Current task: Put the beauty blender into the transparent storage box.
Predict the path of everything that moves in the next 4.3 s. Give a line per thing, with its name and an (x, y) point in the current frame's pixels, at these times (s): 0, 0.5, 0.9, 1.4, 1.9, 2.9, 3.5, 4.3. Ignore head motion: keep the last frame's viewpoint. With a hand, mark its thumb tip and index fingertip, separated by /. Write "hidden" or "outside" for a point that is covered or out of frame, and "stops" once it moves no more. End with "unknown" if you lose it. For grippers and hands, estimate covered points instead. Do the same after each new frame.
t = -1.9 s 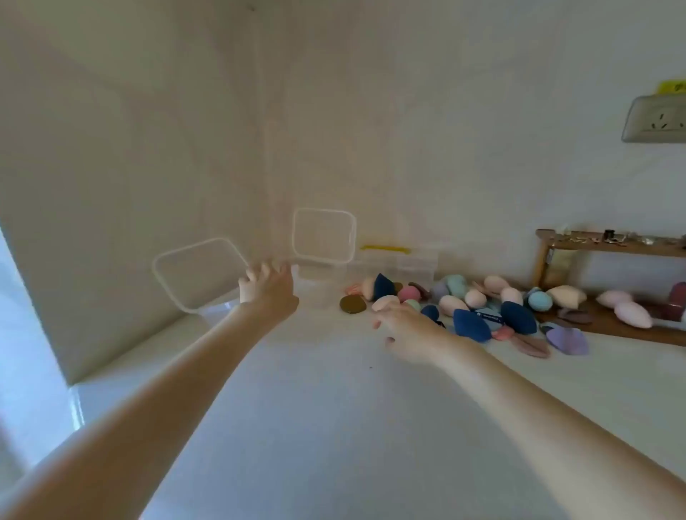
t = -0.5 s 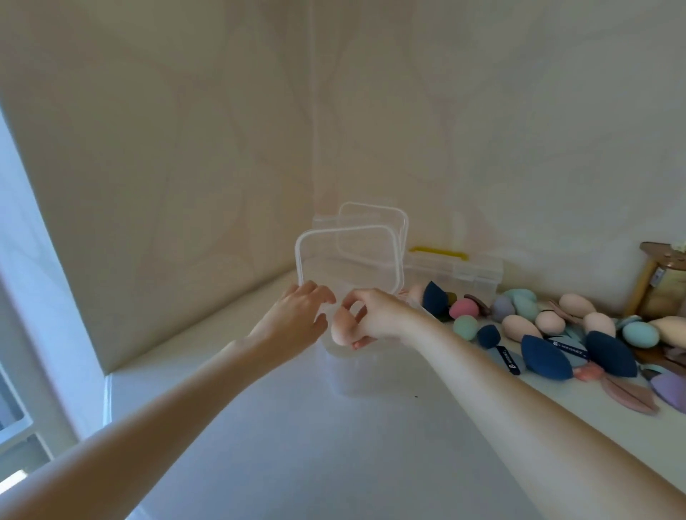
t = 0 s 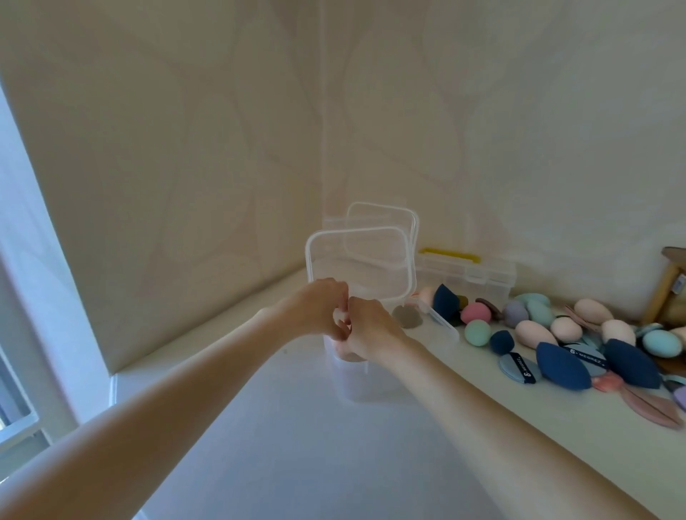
peach beauty blender: (345, 347) (340, 342) (343, 344) (342, 345) (354, 348) (361, 347) stops
peach beauty blender: (427, 296) (427, 296) (428, 276) (431, 245) (384, 340) stops
mint green beauty blender: (477, 332) (477, 332) (477, 332) (477, 332) (477, 332) (477, 332) (450, 276) (411, 335)
left hand: (345, 334)/(343, 308) (342, 334)/(351, 313) (346, 326)/(360, 310) (348, 325)/(354, 306) (365, 333)/(369, 311) (374, 321)/(391, 307) (375, 321)/(402, 315) (379, 327)/(395, 327)
right hand: (337, 329)/(348, 325) (443, 284)/(430, 287) (414, 314)/(417, 294) (431, 237)/(432, 236) (368, 330)/(383, 320) (444, 275)/(423, 280) (450, 268)/(449, 259) (399, 321)/(409, 319)

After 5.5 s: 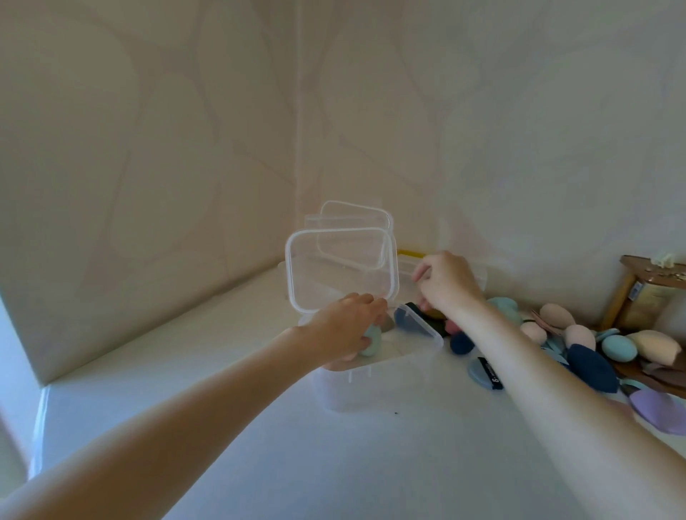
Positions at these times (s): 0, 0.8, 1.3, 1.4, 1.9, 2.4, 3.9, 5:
mint green beauty blender: (370, 341) (373, 341) (371, 342) (371, 342) (375, 344) (388, 341) hidden hidden
navy beauty blender: (407, 317) (412, 284) (392, 331) (391, 331) (396, 339) (406, 339) (422, 338) hidden
large dark blue beauty blender: (527, 373) (527, 373) (527, 373) (527, 373) (527, 373) (527, 373) (514, 333) (379, 366)
left hand: (375, 330)/(382, 307) (378, 337)/(393, 317) (375, 336)/(383, 322) (375, 337)/(385, 325) (378, 341)/(391, 327) (396, 336)/(404, 313) (419, 345)/(434, 334) (366, 345)/(353, 325)
right hand: (431, 282)/(413, 280) (422, 287)/(391, 280) (398, 334)/(386, 331) (392, 331)/(389, 333) (397, 340)/(389, 320) (410, 325)/(406, 318) (510, 349)/(493, 330) (373, 355)/(357, 357)

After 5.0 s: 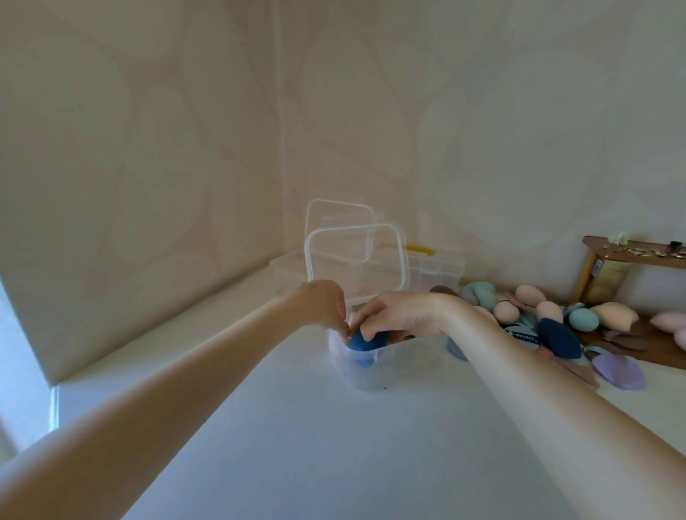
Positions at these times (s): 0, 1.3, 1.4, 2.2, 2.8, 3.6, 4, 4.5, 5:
large dark blue beauty blender: (366, 342) (354, 347) (354, 348) (356, 348) (354, 350) (361, 343) (364, 343) (362, 347) (373, 342)
hot pink beauty blender: (445, 306) (445, 306) (445, 306) (453, 269) (385, 337) (384, 345) (388, 346) (388, 346) (388, 340)
peach beauty blender: (481, 318) (481, 318) (481, 318) (481, 318) (481, 318) (481, 318) (453, 321) (412, 325) (409, 341)
left hand: (355, 330)/(343, 312) (362, 335)/(348, 322) (362, 336)/(346, 324) (355, 338)/(344, 327) (362, 336)/(348, 322) (396, 342)/(383, 329) (395, 346)/(379, 330) (395, 342)/(377, 327) (395, 321)/(383, 318)
right hand: (362, 337)/(347, 340) (367, 320)/(365, 315) (412, 261)/(406, 267) (443, 269)/(456, 264) (384, 342)/(376, 333) (464, 272)/(453, 284) (478, 312)/(466, 309) (415, 334)/(396, 326) (403, 334)/(415, 334)

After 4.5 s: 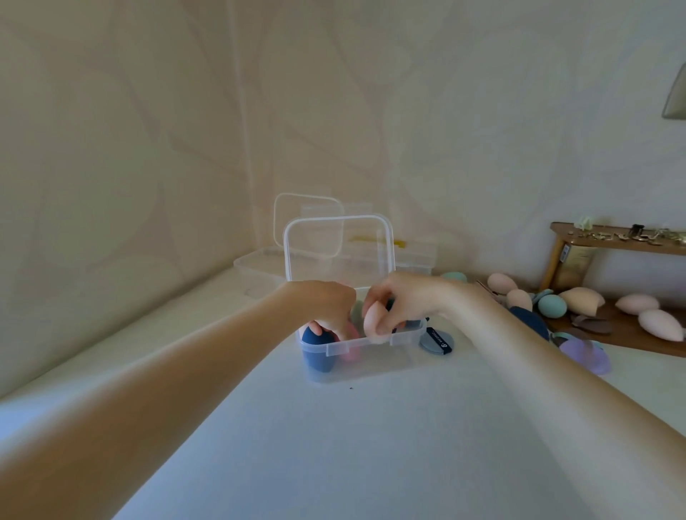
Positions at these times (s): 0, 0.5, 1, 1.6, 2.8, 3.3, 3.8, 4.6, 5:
transparent storage box with hinged lid: (356, 324) (356, 324) (356, 324) (356, 324) (370, 324) stops
hot pink beauty blender: (348, 345) (346, 339) (361, 334) stops
peach beauty blender: (376, 322) (374, 337) (374, 339) (375, 339) (392, 343) (391, 341) stops
small navy beauty blender: hidden hidden hidden (424, 263) (415, 338) (414, 331) stops
gray-lavender beauty blender: (435, 292) (435, 292) (435, 292) (435, 292) (435, 292) (435, 292) (433, 293) (363, 287) (332, 329)
left hand: (362, 339)/(345, 324) (361, 318)/(349, 315) (378, 334)/(365, 318) (380, 334)/(377, 310) (398, 327)/(393, 330) unknown
right hand: (381, 330)/(362, 323) (370, 331)/(381, 330) (431, 270)/(422, 278) (416, 267)/(412, 253) (409, 333)/(430, 329) (445, 286)/(440, 278) (433, 298)/(429, 291) (371, 296)/(345, 293) (338, 329)/(323, 329)

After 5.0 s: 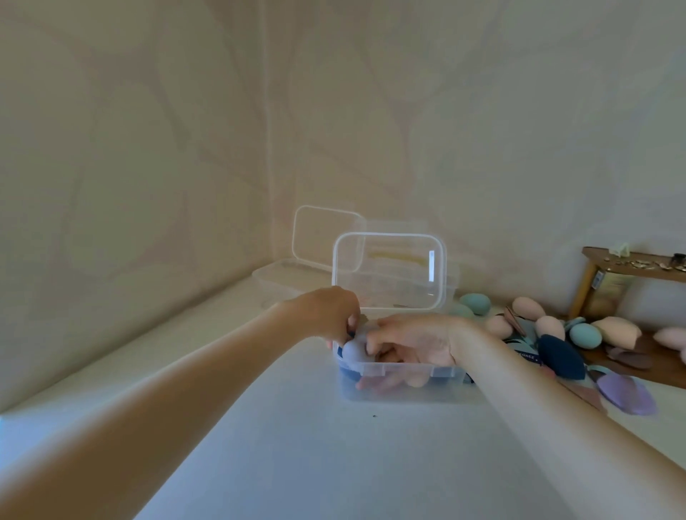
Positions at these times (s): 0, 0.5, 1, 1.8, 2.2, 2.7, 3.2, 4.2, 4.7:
large dark blue beauty blender: (345, 359) (346, 353) (354, 342) stops
gray-lavender beauty blender: (357, 352) (359, 370) stops
mint green beauty blender: (461, 311) (461, 311) (461, 311) (461, 311) (438, 318) (408, 327) (393, 358) (393, 371) (393, 371)
left hand: (345, 336)/(344, 338) (347, 344)/(344, 342) (348, 337)/(350, 344) (387, 313)/(396, 322) (396, 318)/(404, 327) (384, 339)/(383, 335) (378, 362)/(384, 350) (398, 321)/(401, 318) (424, 315)/(433, 327)
right hand: (363, 352)/(346, 350) (370, 378)/(355, 367) (355, 352)/(358, 361) (457, 282)/(449, 287) (466, 304)/(463, 309) (401, 313)/(390, 322) (384, 358)/(383, 349) (427, 305)/(427, 307) (494, 324)/(484, 319)

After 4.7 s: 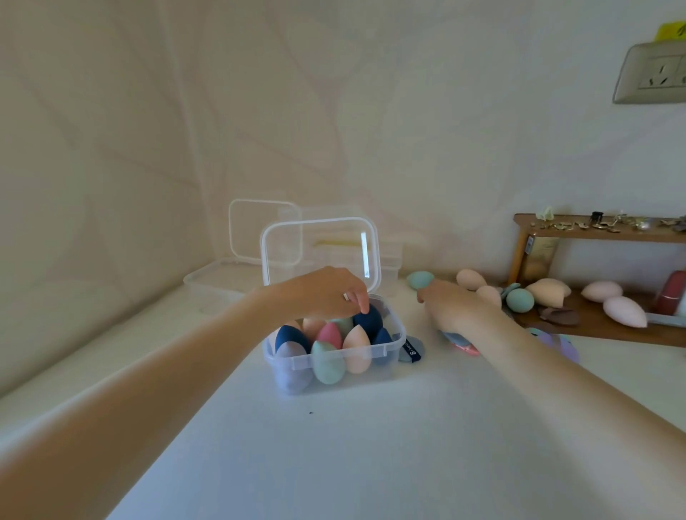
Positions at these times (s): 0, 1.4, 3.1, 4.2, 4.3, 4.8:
peach beauty blender: hidden (362, 332) (358, 360) stops
teal green beauty blender: (420, 280) (420, 280) (420, 280) (384, 305) (380, 314) (381, 351)
left hand: (357, 301)/(369, 312) (344, 352)/(358, 340) (368, 326)/(380, 329) (369, 343)/(377, 348) (366, 342)/(372, 347) (361, 344)/(360, 343)
right hand: (433, 300)/(425, 296) (370, 336)/(346, 332) (425, 297)/(418, 293) (376, 294)/(361, 299) (372, 303)/(355, 311) (372, 352)/(371, 340)

